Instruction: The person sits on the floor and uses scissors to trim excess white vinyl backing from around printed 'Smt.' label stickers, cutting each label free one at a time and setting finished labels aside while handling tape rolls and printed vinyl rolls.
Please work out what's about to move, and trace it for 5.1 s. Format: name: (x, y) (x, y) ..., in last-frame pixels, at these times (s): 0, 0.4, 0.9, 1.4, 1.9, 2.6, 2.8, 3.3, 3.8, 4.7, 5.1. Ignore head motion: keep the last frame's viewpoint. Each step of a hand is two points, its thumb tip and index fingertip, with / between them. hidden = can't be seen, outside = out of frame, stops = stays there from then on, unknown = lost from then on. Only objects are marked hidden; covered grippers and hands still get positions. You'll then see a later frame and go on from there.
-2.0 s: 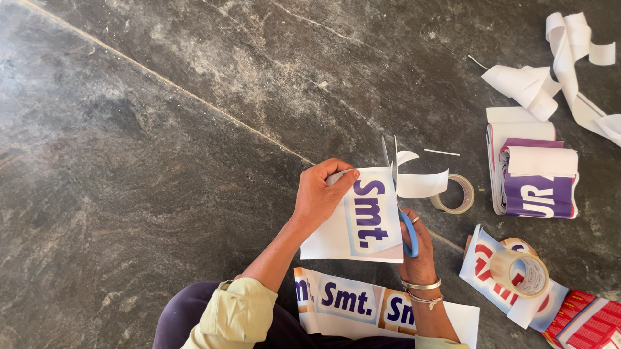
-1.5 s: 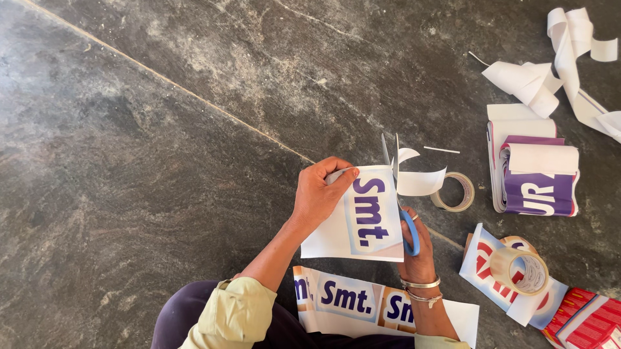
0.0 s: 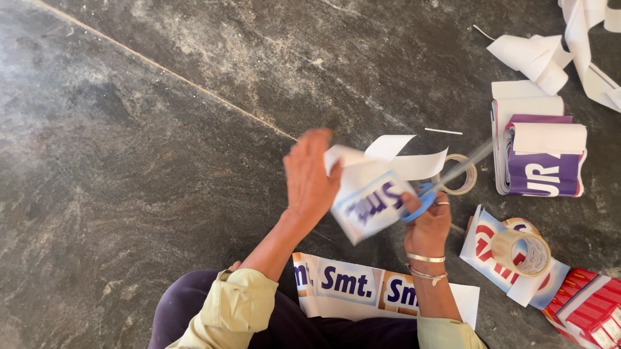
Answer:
blue-handled scissors: (439, 184) (463, 193) (447, 190) (413, 180) (346, 209) (366, 199) stops
single 'Smt.' vinyl label: (369, 200) (399, 177) (391, 172) (341, 142) (293, 112) (330, 129) (329, 130) (328, 132) (320, 129) stops
left hand: (345, 164)/(331, 140) (396, 210)/(397, 216) (381, 189)/(381, 188) (339, 149)/(334, 142) (303, 135)/(311, 130) (316, 148)/(335, 139) (316, 148)/(335, 140) (316, 149)/(335, 143) (312, 148)/(331, 141) stops
right hand: (407, 197)/(421, 192) (427, 197)/(433, 193) (405, 201)/(426, 187) (401, 197)/(401, 195) (347, 231)/(340, 224) (367, 222)/(357, 216) (365, 221)/(357, 216) (363, 220)/(356, 218) (362, 221)/(356, 220) stops

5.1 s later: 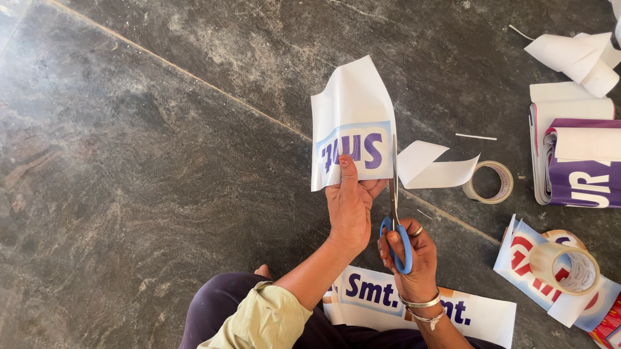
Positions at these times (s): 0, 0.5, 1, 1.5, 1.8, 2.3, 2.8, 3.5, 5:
blue-handled scissors: (395, 209) (397, 208) (404, 208) (404, 209) (404, 207) (403, 206) (423, 205) (428, 203) (492, 204)
single 'Smt.' vinyl label: (353, 137) (352, 138) (375, 149) (379, 151) (378, 152) (377, 153) (400, 169) (406, 171) (403, 186)
left hand: (344, 159)/(362, 149) (347, 159)/(364, 150) (357, 167)/(378, 160) (357, 167)/(380, 163) (357, 166)/(379, 162) (359, 166)/(376, 161) (377, 180)/(396, 178) (386, 187)/(405, 184) (385, 183)/(395, 139)
right hand: (393, 232)/(390, 233) (395, 229)/(392, 232) (401, 228)/(398, 231) (401, 228)/(400, 231) (399, 226)/(399, 231) (398, 227)/(399, 231) (419, 225)/(413, 227) (424, 223)/(418, 225) (442, 217)/(469, 196)

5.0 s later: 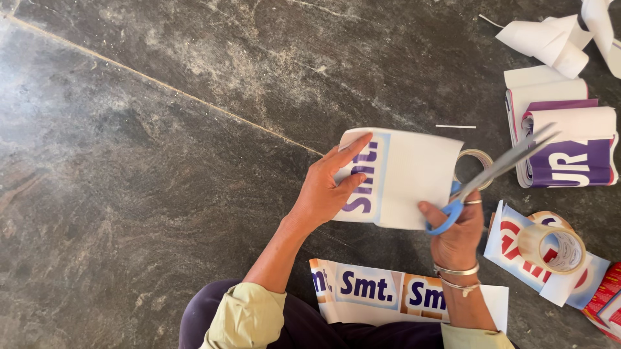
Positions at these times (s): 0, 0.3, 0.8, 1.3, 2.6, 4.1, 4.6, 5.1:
blue-handled scissors: (470, 188) (447, 194) (393, 216) (400, 212) (401, 212) (398, 214) (396, 211) (394, 210)
single 'Smt.' vinyl label: (382, 178) (323, 118) (335, 127) (354, 139) (355, 143) (350, 140) stops
left hand: (364, 177)/(368, 133) (322, 144)/(288, 93) (326, 150)/(299, 97) (342, 162)/(323, 106) (343, 164)/(325, 113) (337, 163)/(317, 105) stops
right hand: (423, 205)/(447, 182) (450, 218)/(439, 207) (410, 245)/(391, 234) (413, 243)/(398, 228) (415, 244)/(400, 229) (405, 244)/(399, 234) (403, 241)/(397, 232) (400, 238)/(396, 231)

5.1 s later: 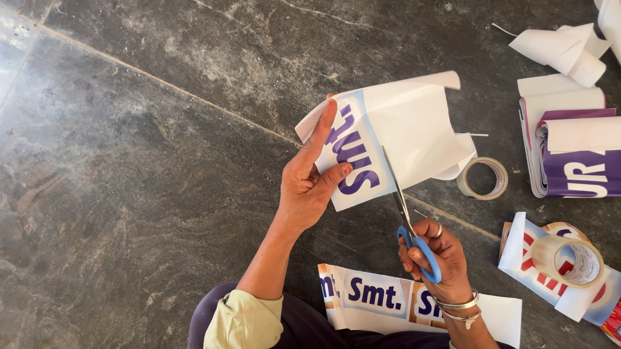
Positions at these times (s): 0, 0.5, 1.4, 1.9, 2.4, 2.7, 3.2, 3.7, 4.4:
blue-handled scissors: (407, 219) (407, 220) (406, 219) (409, 218) (415, 222) (413, 218) (416, 219) (419, 220) (424, 219)
single 'Smt.' vinyl label: (364, 145) (371, 151) (371, 154) (377, 160) (384, 170) (382, 167) (384, 172) (387, 178) (393, 183)
left hand: (350, 168)/(332, 112) (355, 174)/(342, 118) (354, 175)/(346, 123) (363, 181)/(356, 125) (374, 187)/(369, 129) (371, 184)/(366, 128) (377, 189)/(373, 129) (385, 196)/(381, 133) (391, 201)/(389, 137)
right hand: (413, 248)/(408, 241) (413, 248)/(407, 241) (411, 247)/(405, 241) (414, 245)/(407, 240) (417, 242)/(411, 239) (416, 242)/(409, 239) (419, 242)/(413, 239) (422, 240)/(415, 235) (425, 237)/(418, 233)

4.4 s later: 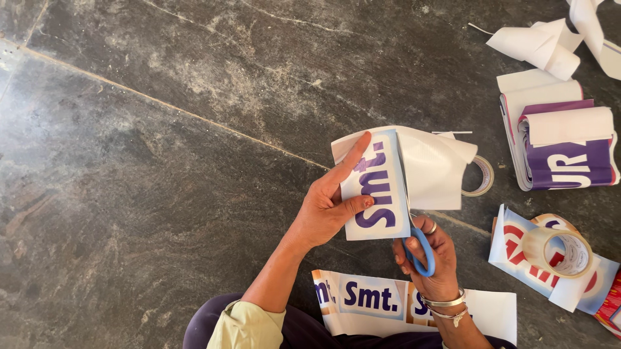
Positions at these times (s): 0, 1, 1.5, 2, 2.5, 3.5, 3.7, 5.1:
blue-handled scissors: (411, 219) (416, 215) (416, 212) (454, 200) (472, 201) (474, 208) (473, 208) (375, 218)
single 'Smt.' vinyl label: (375, 185) (381, 193) (380, 199) (374, 240) (394, 201) (389, 198) (385, 194) (321, 171)
left hand: (374, 203)/(367, 140) (380, 210)/(379, 148) (380, 215)/(385, 157) (380, 226)/(398, 176) (359, 180)/(354, 173) (410, 219)/(409, 208) (408, 218)/(406, 209) (348, 174)/(341, 167)
right hand: (412, 237)/(406, 233) (417, 235)/(411, 231) (419, 232)/(415, 227) (425, 229)/(437, 212) (433, 220)/(452, 209) (429, 224)/(449, 212) (426, 225)/(448, 210) (379, 244)/(373, 238)

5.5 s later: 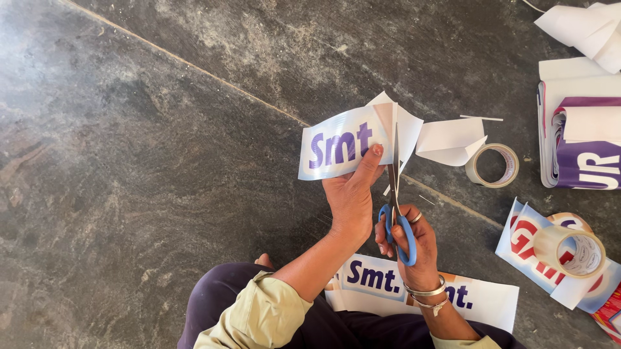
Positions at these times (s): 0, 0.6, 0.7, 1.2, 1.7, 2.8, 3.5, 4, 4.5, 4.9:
blue-handled scissors: (395, 199) (394, 200) (394, 200) (394, 200) (395, 199) (404, 198) (408, 198) (409, 198) (420, 193) (410, 205)
single 'Smt.' vinyl label: (345, 144) (344, 145) (344, 145) (344, 143) (344, 143) (356, 148) (361, 150) (363, 152) (366, 155) (375, 140)
left hand: (375, 150)/(368, 142) (375, 151)/(366, 141) (374, 150)/(366, 141) (375, 150)/(368, 140) (375, 149)/(368, 139) (385, 156)/(381, 148) (391, 159)/(387, 150) (393, 162)/(391, 155) (394, 165)/(392, 156) (390, 168)/(381, 150)
right hand: (396, 226)/(388, 219) (394, 227)/(386, 219) (395, 226)/(387, 220) (395, 225)/(389, 220) (395, 225)/(391, 221) (402, 223)/(398, 220) (404, 221)/(401, 219) (406, 220)/(402, 219) (413, 213)/(409, 212) (410, 197)/(416, 201)

